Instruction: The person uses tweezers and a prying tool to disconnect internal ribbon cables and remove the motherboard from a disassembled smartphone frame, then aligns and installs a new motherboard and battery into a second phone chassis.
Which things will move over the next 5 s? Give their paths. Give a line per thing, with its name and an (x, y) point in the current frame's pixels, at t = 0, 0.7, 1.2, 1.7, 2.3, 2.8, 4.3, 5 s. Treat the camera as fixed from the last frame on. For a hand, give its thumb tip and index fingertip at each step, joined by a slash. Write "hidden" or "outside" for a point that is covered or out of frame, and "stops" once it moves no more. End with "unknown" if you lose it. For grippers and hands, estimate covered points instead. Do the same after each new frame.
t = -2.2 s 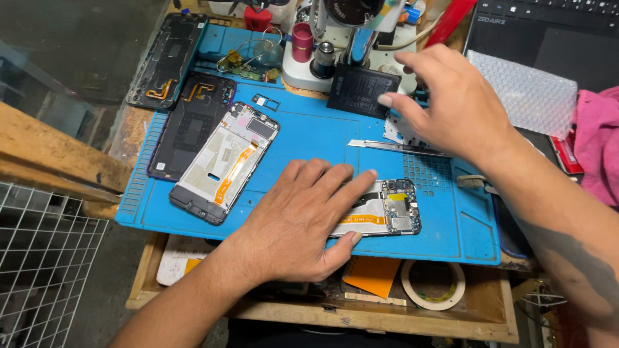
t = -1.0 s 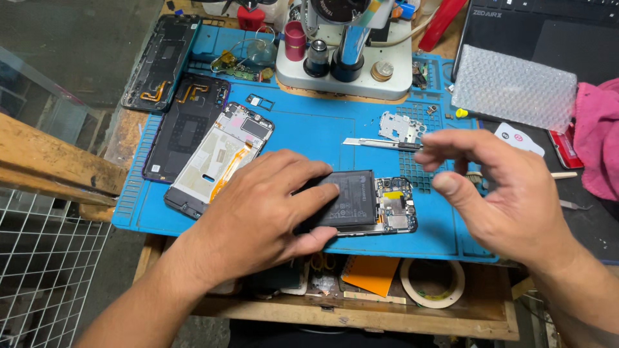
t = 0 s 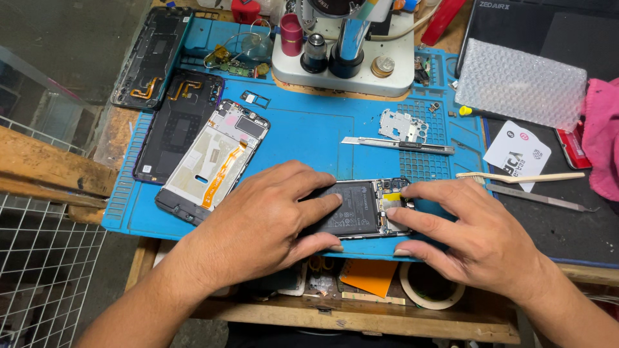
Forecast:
black phone battery: (344, 209) (344, 209) (343, 209) (343, 208) (342, 206) (342, 205) (359, 216) (397, 197)
phone chassis with motherboard: (354, 208) (354, 208) (354, 208) (354, 208) (354, 208) (354, 208) (364, 217) (397, 177)
left hand: (336, 247)/(336, 200) (336, 256)/(337, 200) (336, 255)/(339, 200) (337, 253)/(338, 198) (352, 276)/(370, 219) (349, 263)/(378, 214) (361, 236)/(342, 200) (391, 209)/(384, 180)
right hand: (403, 251)/(395, 213) (401, 248)/(390, 213) (399, 246)/(388, 215) (400, 247)/(387, 216) (399, 245)/(393, 207) (401, 245)/(389, 211) (454, 250)/(494, 178) (400, 236)/(394, 204)

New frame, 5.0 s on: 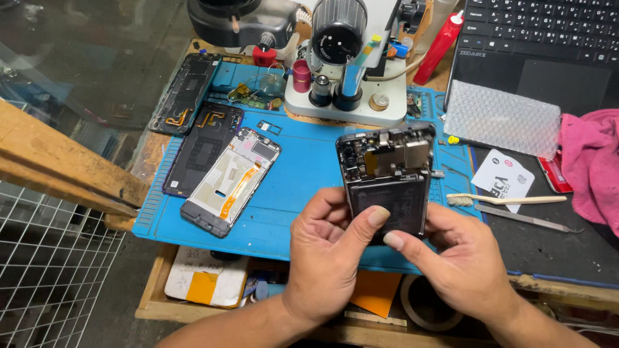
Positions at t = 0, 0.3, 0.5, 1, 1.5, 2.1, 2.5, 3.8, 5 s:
black phone battery: (388, 206) hidden hidden hidden hidden hidden hidden (371, 242) hidden
phone chassis with motherboard: (387, 189) (358, 196) (365, 188) (352, 156) (339, 154) (332, 177) (339, 168) (359, 245) (371, 227)
left hand: (380, 211)/(375, 190) (383, 226)/(354, 171) (371, 211)/(373, 167) (341, 159)/(362, 163) (322, 144)/(348, 164) (313, 162)/(335, 162) (316, 161)/(339, 159) (330, 271)/(327, 256) (336, 234)/(333, 221)
right hand: (393, 242)/(387, 215) (391, 238)/(394, 202) (370, 231)/(379, 187) (349, 200)/(359, 152) (339, 200)/(341, 146) (358, 264)/(384, 166) (346, 235)/(360, 165) (402, 253)/(388, 234) (376, 221)/(367, 218)

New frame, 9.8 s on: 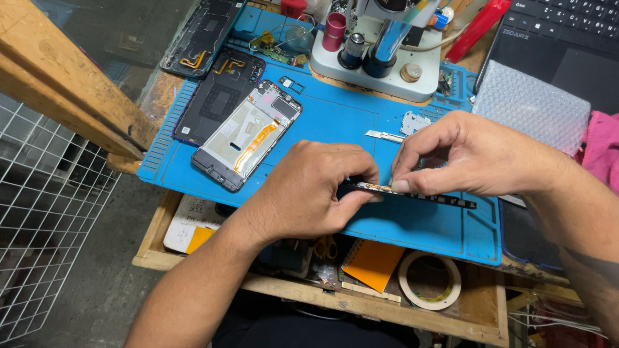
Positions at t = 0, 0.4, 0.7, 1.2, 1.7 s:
phone chassis with motherboard: (405, 193) (406, 193) (405, 193) (402, 180) (406, 172)
left hand: (371, 197)/(367, 185) (370, 198)/(369, 184) (373, 198)/(369, 185) (377, 189)/(370, 171) (396, 174)/(390, 141)
right hand: (409, 189)/(398, 189) (408, 189)/(399, 190) (408, 189)/(398, 190) (409, 182)/(395, 175) (421, 179)/(407, 164)

